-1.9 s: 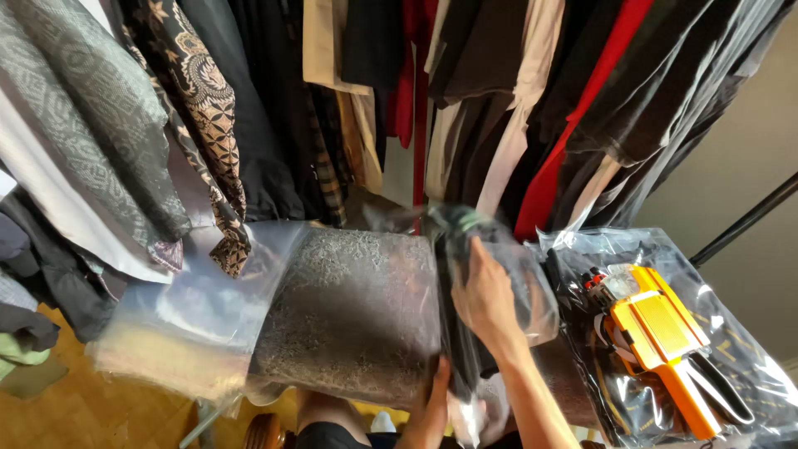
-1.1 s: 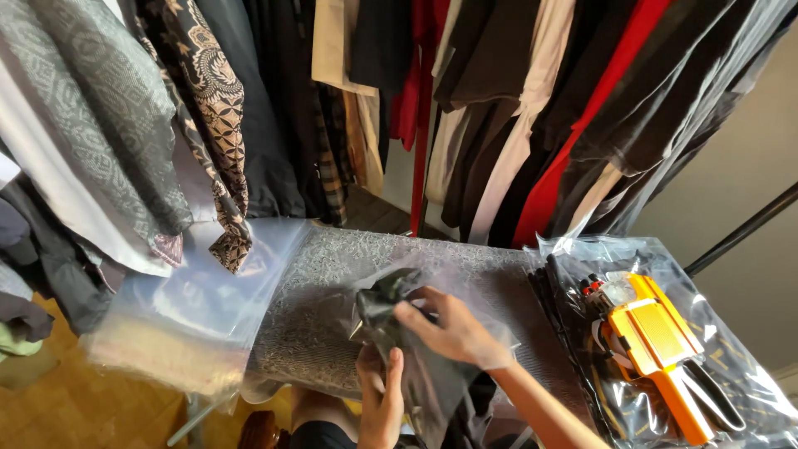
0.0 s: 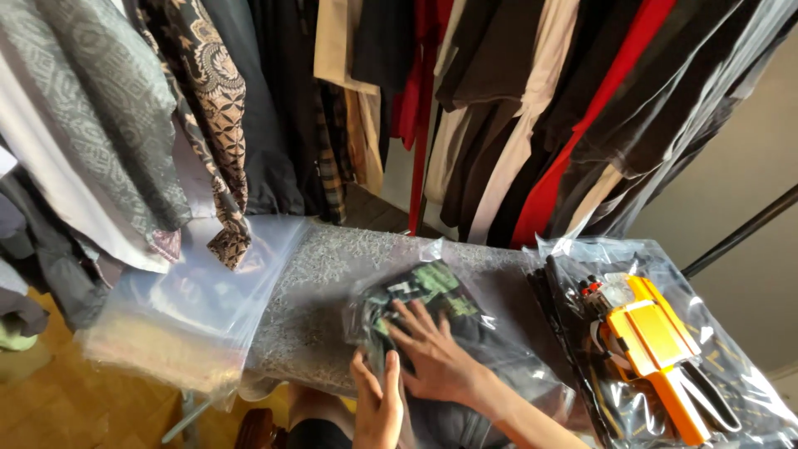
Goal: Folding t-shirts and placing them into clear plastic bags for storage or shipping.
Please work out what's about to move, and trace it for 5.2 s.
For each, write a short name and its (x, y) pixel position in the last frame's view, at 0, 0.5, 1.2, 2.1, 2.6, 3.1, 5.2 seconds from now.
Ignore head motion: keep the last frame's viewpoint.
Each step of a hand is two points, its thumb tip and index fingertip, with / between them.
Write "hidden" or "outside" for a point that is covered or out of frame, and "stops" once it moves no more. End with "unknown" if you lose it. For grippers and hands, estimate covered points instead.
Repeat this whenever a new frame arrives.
black t-shirt with green print: (443, 347) (463, 334) (453, 330) (432, 323) (417, 305) (414, 305) (403, 302)
clear plastic bag: (455, 349) (473, 343) (462, 338) (445, 332) (437, 324) (429, 317) (410, 322)
left hand: (393, 359)/(365, 347) (418, 350)/(384, 329) (416, 362)/(378, 338) (397, 381)/(394, 378) unknown
right hand: (400, 371)/(388, 322) (410, 334)/(402, 293) (377, 294)/(373, 267) (367, 306)/(372, 275) (365, 285)/(367, 260) (359, 291)/(362, 265) (476, 386)/(484, 364)

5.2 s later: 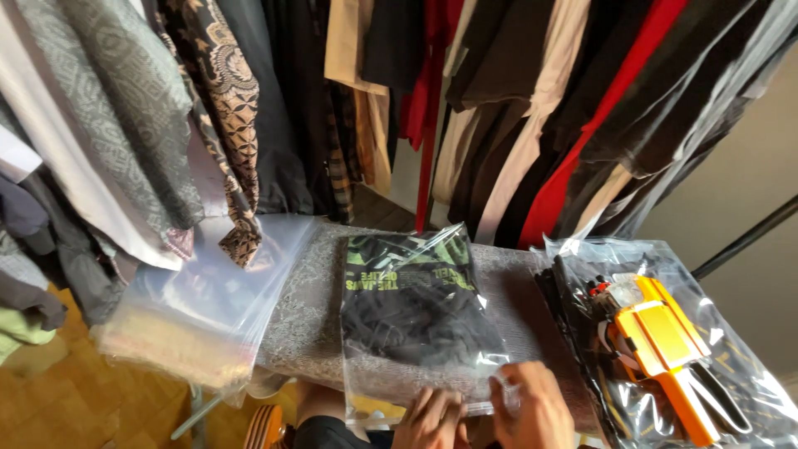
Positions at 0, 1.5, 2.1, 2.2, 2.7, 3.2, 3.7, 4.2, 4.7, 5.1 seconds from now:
left hand: (460, 444)/(452, 408) (498, 310)/(477, 277) (486, 288)/(478, 271) (487, 288)/(480, 274) (490, 294)/(484, 272) (488, 295)/(481, 274) (488, 293)/(479, 271) (487, 274)/(479, 252) (478, 278)/(477, 247) (495, 279)/(496, 254)
right hand: (484, 387)/(492, 364) (514, 372)/(519, 374) (512, 377)/(517, 381) (511, 376)/(516, 380) (510, 375)/(514, 379) (507, 379)/(510, 378) (503, 381)/(506, 377) (502, 380)/(505, 377) (494, 384)/(496, 382) (486, 384)/(495, 382)

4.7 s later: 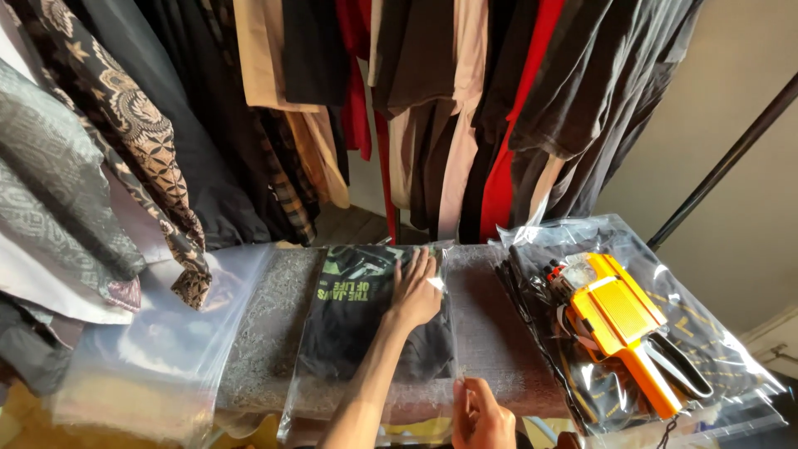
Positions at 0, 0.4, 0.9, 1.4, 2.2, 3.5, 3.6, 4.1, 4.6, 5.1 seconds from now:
black t-shirt with green print: (378, 313) (378, 312) (381, 313) (379, 320) (383, 317) (390, 325) (388, 320) (396, 322) stops
clear plastic bag: (377, 335) (377, 334) (378, 333) (377, 340) (378, 333) (389, 342) (388, 338) (397, 340) stops
left hand: (436, 282)/(430, 252) (451, 281)/(450, 256) (447, 278)/(439, 253) (448, 294)/(436, 260) (398, 269)/(359, 242) (437, 292)/(422, 258) (440, 294)/(428, 257) (459, 319)/(432, 260) (465, 311)/(466, 269) (466, 315)/(463, 259)
right hand: (459, 389)/(461, 386) (451, 390)/(460, 386) (478, 356)/(487, 360) (452, 257)/(468, 271) (457, 255)/(463, 263) (463, 249)/(468, 266) (464, 249)/(469, 264) (467, 249)/(472, 263) (484, 270)/(484, 268) (481, 280)/(483, 281)

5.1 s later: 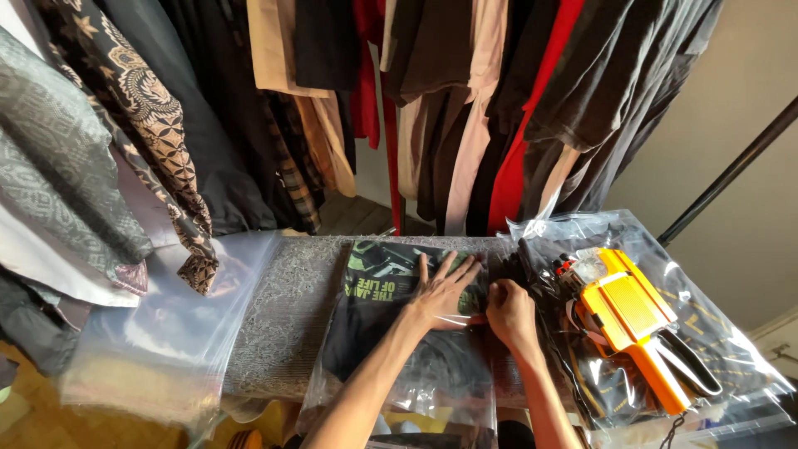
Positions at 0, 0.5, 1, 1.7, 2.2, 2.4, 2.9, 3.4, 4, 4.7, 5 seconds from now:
black t-shirt with green print: (407, 319) (410, 324) (409, 330) (407, 339) (410, 332) (405, 328) (407, 314) (413, 322) (407, 324) (410, 321) (412, 318)
clear plastic bag: (405, 338) (408, 341) (405, 345) (402, 349) (402, 347) (395, 339) (394, 326) (402, 330) (397, 331) (402, 328) (403, 324)
left hand: (477, 320)/(474, 260) (433, 285)/(407, 254) (424, 306)/(382, 265) (404, 320)/(361, 287) (408, 326)/(358, 291) (402, 320)/(367, 281) (391, 318)/(350, 270) (408, 344)/(382, 297) (429, 365)/(417, 315) (438, 346)/(447, 323) (466, 336)/(461, 293)
right hand: (493, 283)/(494, 284) (488, 265)/(494, 275) (463, 253)/(483, 242) (385, 242)/(398, 240) (395, 232)/(406, 232) (397, 220)/(419, 238) (422, 216)/(434, 223) (429, 229)/(446, 239) (438, 233)/(450, 245) (437, 237)/(447, 246) (437, 237)/(443, 242)

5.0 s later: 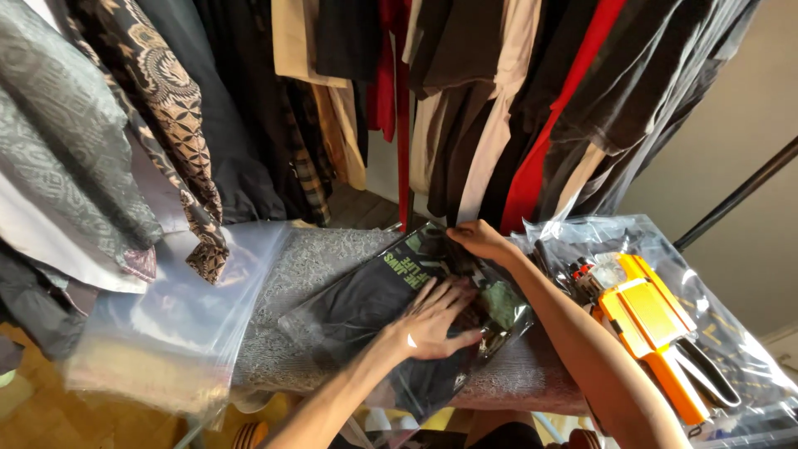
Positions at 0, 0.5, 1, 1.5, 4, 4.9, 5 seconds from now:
black t-shirt with green print: (421, 314) (426, 311) (396, 305) (394, 304) (386, 329) (404, 325) (402, 322)
clear plastic bag: (409, 321) (413, 320) (392, 327) (389, 324) (384, 346) (404, 341) (402, 339)
left hand: (476, 335)/(471, 291) (505, 353)/(506, 298) (457, 275)/(444, 248) (468, 281)/(463, 253) (402, 328)/(360, 290) (401, 353)/(369, 317) (404, 379)/(376, 336)
right hand: (448, 234)/(453, 240) (445, 236)/(449, 233) (458, 305)/(484, 292) (427, 422)/(436, 445) unknown

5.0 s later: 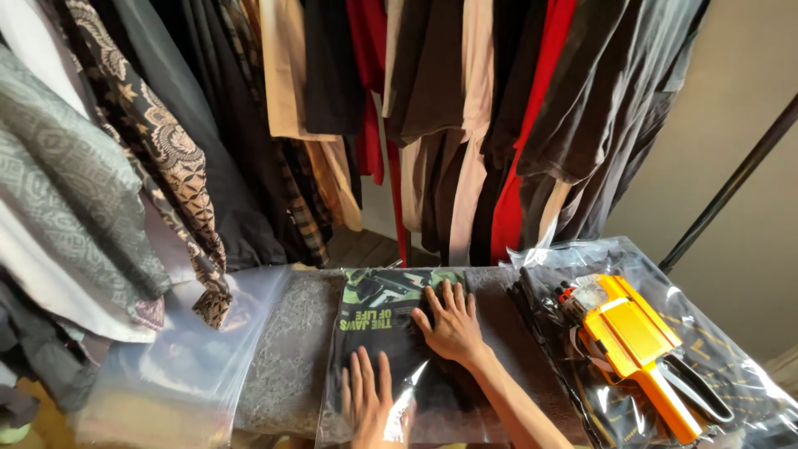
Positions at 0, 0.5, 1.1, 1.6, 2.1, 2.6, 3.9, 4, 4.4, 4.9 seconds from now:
black t-shirt with green print: (401, 339) (402, 343) (407, 340) (406, 346) (403, 347) (395, 353) (396, 368) (397, 369) (387, 354) (389, 358)
clear plastic bag: (403, 355) (402, 361) (410, 352) (410, 356) (407, 359) (415, 357) (415, 365) (416, 366) (405, 349) (405, 352)
left hand: (406, 394)/(377, 354) (393, 334)/(374, 324) (395, 320)/(367, 277) (388, 312)/(361, 277) (382, 315)/(356, 279) (355, 337)/(320, 368) (393, 339)/(370, 302) (393, 340)/(370, 303) (378, 327)/(348, 296) (378, 337)/(338, 314)
right hand: (415, 315)/(430, 286) (408, 326)/(421, 290) (411, 329)/(423, 297) (414, 302)/(430, 273) (427, 290)/(434, 272) (406, 343)/(430, 312) (425, 337)/(431, 304) (426, 337)/(431, 304) (515, 364)/(521, 322) (641, 371)/(667, 356)

